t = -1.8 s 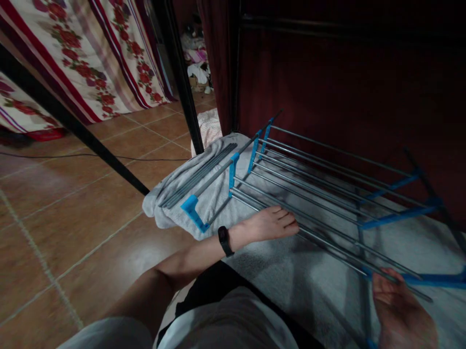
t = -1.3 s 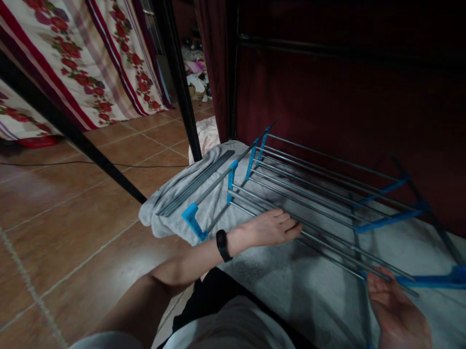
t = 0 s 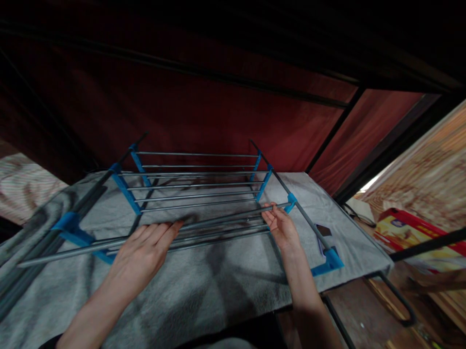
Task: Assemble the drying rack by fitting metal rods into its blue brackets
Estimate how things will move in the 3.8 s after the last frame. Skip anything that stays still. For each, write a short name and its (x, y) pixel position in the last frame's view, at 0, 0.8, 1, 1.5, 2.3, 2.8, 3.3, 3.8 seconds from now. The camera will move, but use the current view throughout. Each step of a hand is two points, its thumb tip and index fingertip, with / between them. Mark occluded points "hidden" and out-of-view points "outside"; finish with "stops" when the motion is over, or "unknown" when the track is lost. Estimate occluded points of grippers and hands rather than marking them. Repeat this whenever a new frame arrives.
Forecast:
gray metal rod: (175, 229) (184, 215) (186, 213) (189, 217) (198, 220) (210, 215) (209, 217) (208, 219)
left hand: (164, 241)/(183, 228) (179, 223)/(186, 213) (180, 222)/(188, 213) (183, 222)/(188, 216) (136, 228)/(136, 210) outside/(17, 239) (79, 228)/(84, 223) (80, 224)/(88, 219)
right hand: (273, 207)/(274, 206) (290, 211)/(290, 203) (290, 212)/(291, 203) (287, 214)/(289, 206) (209, 222)/(195, 212) stops

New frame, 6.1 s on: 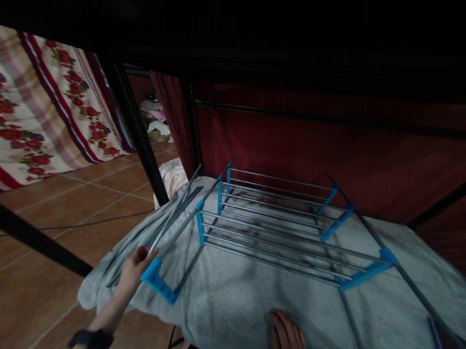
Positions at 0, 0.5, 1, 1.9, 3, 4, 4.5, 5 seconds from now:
gray metal rod: hidden hidden (253, 341) outside (258, 315) (253, 310) stops

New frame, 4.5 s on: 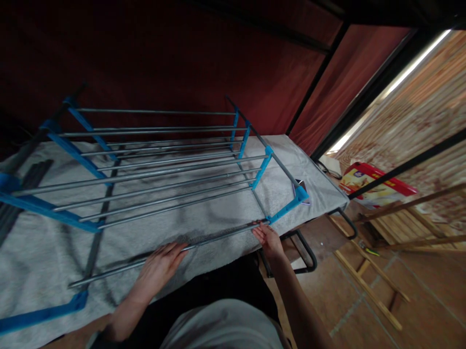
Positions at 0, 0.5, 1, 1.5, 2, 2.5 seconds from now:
gray metal rod: (183, 249) (184, 251) (185, 252) (187, 253) (191, 249) (202, 249)

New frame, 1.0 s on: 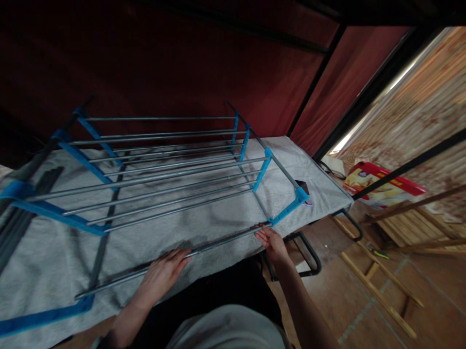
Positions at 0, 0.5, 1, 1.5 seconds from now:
gray metal rod: (188, 255) (190, 255) (193, 252) (204, 252)

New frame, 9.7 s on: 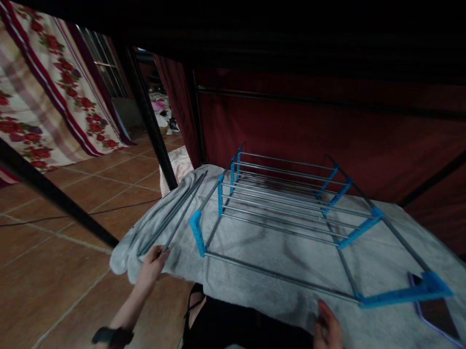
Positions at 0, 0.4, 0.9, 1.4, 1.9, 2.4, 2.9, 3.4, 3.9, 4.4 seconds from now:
gray metal rod: (184, 213) (184, 181) (279, 289) (272, 292) (290, 295) (293, 283) (272, 257) (259, 243) (263, 240) (266, 238)
left hand: (169, 248)/(166, 252) (167, 293)/(168, 299) (201, 316)/(203, 307) (203, 304)/(210, 293) (264, 289)/(278, 289) (264, 271)/(266, 272) (250, 253)/(250, 254) (250, 244)/(252, 243) (236, 237)/(237, 236) (226, 229)/(224, 227)
right hand: (312, 315)/(314, 305) (277, 298)/(271, 287) (318, 293)/(315, 281) (340, 294)/(341, 299) (376, 330)/(379, 335) (367, 327)/(369, 327) (331, 281)/(331, 281) (323, 255)/(329, 259) (329, 252)/(337, 260) (331, 252)/(337, 258)

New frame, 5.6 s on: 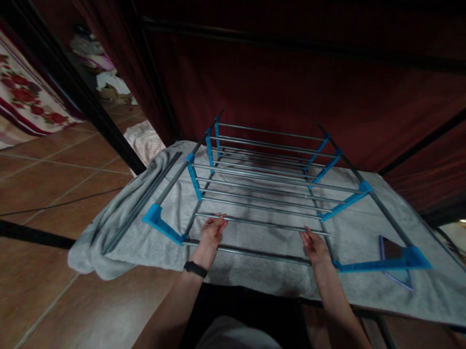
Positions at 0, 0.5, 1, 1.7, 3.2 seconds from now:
gray metal rod: (261, 223) (265, 224) (263, 225) (251, 223) (255, 209)
left hand: (223, 218)/(217, 221) (231, 220)/(225, 220) (236, 222)/(230, 221) (239, 223)/(236, 221) (270, 216)/(268, 215)
right hand: (307, 230)/(313, 234) (302, 230)/(309, 234) (294, 230)/(299, 231) (281, 230)/(286, 229) (288, 229)/(290, 226)

